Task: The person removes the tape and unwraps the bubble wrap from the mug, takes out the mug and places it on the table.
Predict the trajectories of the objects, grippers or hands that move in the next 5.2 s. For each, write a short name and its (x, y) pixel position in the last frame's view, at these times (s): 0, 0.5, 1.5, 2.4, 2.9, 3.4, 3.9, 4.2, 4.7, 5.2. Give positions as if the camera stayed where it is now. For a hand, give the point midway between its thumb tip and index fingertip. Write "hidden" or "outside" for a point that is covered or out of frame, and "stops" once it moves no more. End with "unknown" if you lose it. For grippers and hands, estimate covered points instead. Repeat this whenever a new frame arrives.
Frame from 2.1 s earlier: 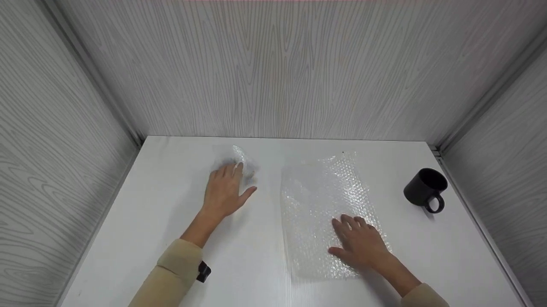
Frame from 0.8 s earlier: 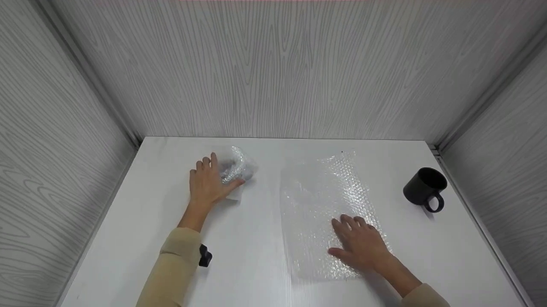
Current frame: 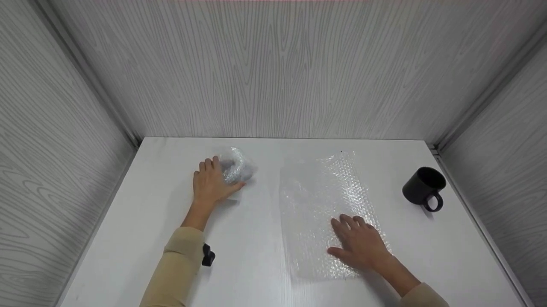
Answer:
bubble-wrapped mug: (232, 171) (234, 173) (243, 186) (261, 190) (277, 197) (292, 208) (303, 216) (305, 217) (304, 218) (301, 220)
left hand: (227, 166) (227, 168) (237, 182) (254, 187) (270, 193) (285, 204) (296, 212) stops

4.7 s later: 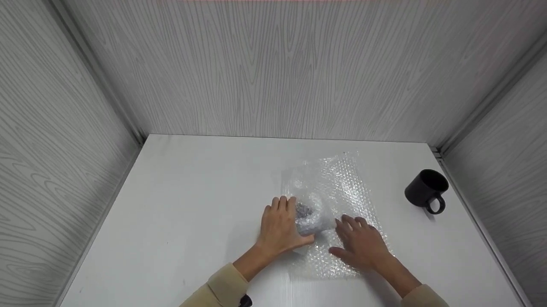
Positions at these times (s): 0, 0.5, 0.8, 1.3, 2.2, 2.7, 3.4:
left hand: (301, 214) (299, 212) (290, 207) (277, 208) (277, 217) stops

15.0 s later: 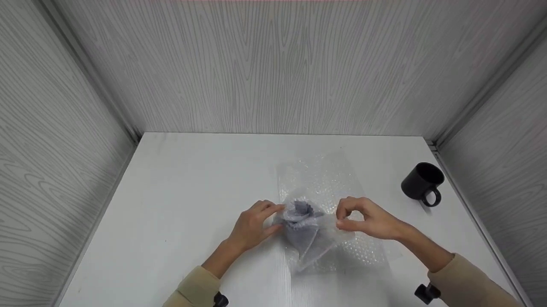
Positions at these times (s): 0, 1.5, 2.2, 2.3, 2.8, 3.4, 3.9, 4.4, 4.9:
right hand: (336, 221) (332, 229) (329, 235) (329, 234) (324, 222) (312, 214) (308, 216) stops

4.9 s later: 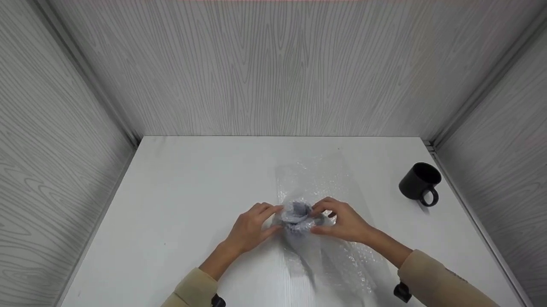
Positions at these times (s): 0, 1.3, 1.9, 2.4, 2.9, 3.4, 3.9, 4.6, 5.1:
left hand: (279, 213) (288, 215) (292, 215) (292, 215) (291, 213) (288, 210) (281, 206) (271, 200) (263, 196)

